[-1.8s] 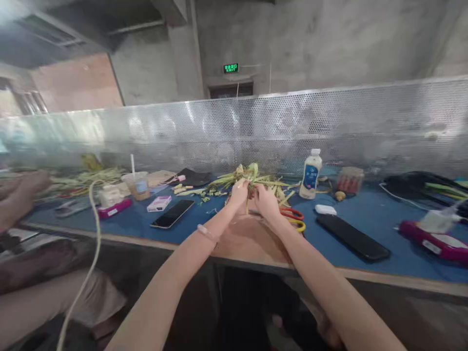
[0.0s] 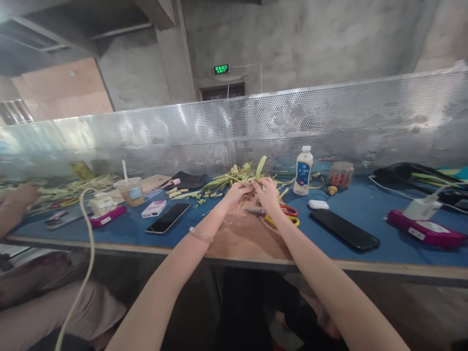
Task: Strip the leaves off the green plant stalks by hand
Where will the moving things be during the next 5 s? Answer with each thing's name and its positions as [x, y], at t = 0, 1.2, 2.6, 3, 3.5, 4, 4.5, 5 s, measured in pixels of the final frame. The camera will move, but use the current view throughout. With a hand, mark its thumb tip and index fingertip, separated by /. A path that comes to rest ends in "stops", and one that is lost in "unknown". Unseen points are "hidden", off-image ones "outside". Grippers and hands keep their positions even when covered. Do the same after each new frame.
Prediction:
right hand: [255, 182]/[254, 185] [251, 185]/[251, 185] [258, 185]/[258, 182] [255, 189]/[252, 190] stops

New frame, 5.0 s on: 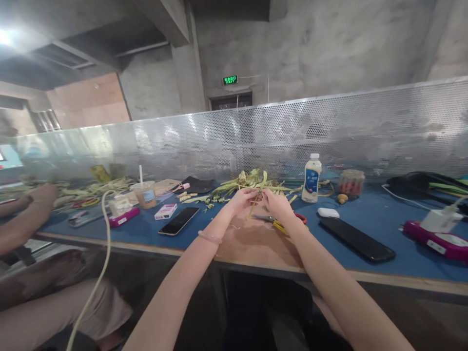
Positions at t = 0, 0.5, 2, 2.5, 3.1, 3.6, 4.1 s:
left hand: [259, 193]/[262, 193] [259, 195]/[261, 193] [258, 191]/[259, 188] [258, 190]/[260, 190] [254, 191]/[258, 185] [253, 190]/[252, 197] [259, 200]/[257, 199]
right hand: [263, 196]/[263, 194] [263, 197]/[261, 197] [262, 191]/[261, 184] [260, 192]/[257, 187] [263, 191]/[262, 189] [263, 194]/[262, 193] [263, 194]/[263, 193]

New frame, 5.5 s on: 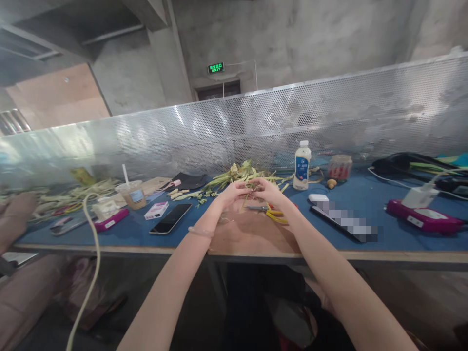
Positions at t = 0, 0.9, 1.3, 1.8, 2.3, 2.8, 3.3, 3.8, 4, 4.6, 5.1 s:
left hand: [252, 192]/[255, 184] [251, 192]/[254, 186] [252, 191]/[254, 185] [251, 191]/[254, 183] [250, 190]/[252, 181] [253, 190]/[254, 179] [247, 186]/[247, 181] [251, 191]/[253, 184] [254, 194]/[257, 187] [255, 191]/[258, 184] [256, 193]/[259, 188]
right hand: [252, 195]/[249, 184] [252, 197]/[247, 183] [244, 205]/[246, 180] [242, 200]/[247, 177] [253, 182]/[253, 176] [255, 181]/[255, 182] [260, 179]/[258, 177] [254, 183]/[254, 180] [254, 185]/[256, 181] stops

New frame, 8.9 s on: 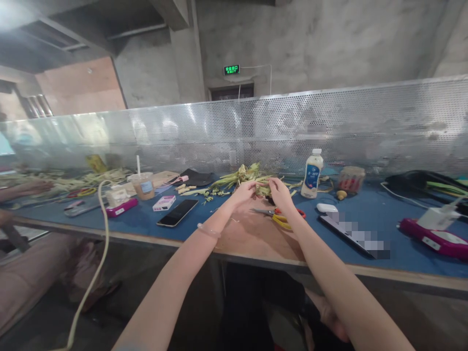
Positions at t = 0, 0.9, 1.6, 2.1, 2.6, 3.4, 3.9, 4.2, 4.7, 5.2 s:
left hand: [259, 189]/[266, 186] [258, 190]/[265, 182] [256, 185]/[260, 185] [254, 184]/[256, 183] [252, 179]/[254, 180] [258, 181]/[267, 189] [253, 178]/[258, 189] [251, 178]/[255, 186] [253, 179]/[256, 187] [259, 184]/[259, 187]
right hand: [271, 182]/[266, 181] [262, 188]/[263, 180] [271, 181]/[271, 186] [280, 181]/[278, 184] [284, 178]/[283, 179] [267, 185]/[270, 177] [260, 188]/[263, 178] [261, 190]/[259, 183] [263, 191]/[259, 192] [265, 187]/[261, 187]

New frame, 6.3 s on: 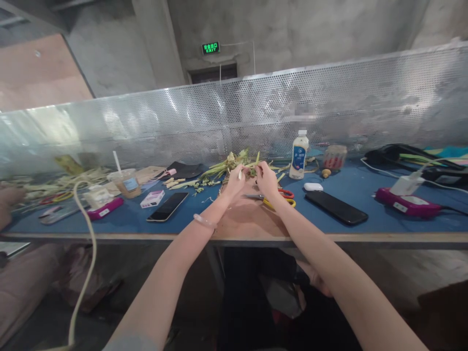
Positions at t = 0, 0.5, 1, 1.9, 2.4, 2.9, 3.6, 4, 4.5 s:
right hand: [257, 168]/[255, 171] [262, 166]/[261, 169] [258, 166]/[258, 169] [256, 170]/[254, 172] [254, 169]/[252, 173] [254, 169]/[254, 171] [257, 167]/[255, 170] [257, 167]/[256, 171] [249, 174]/[255, 177]

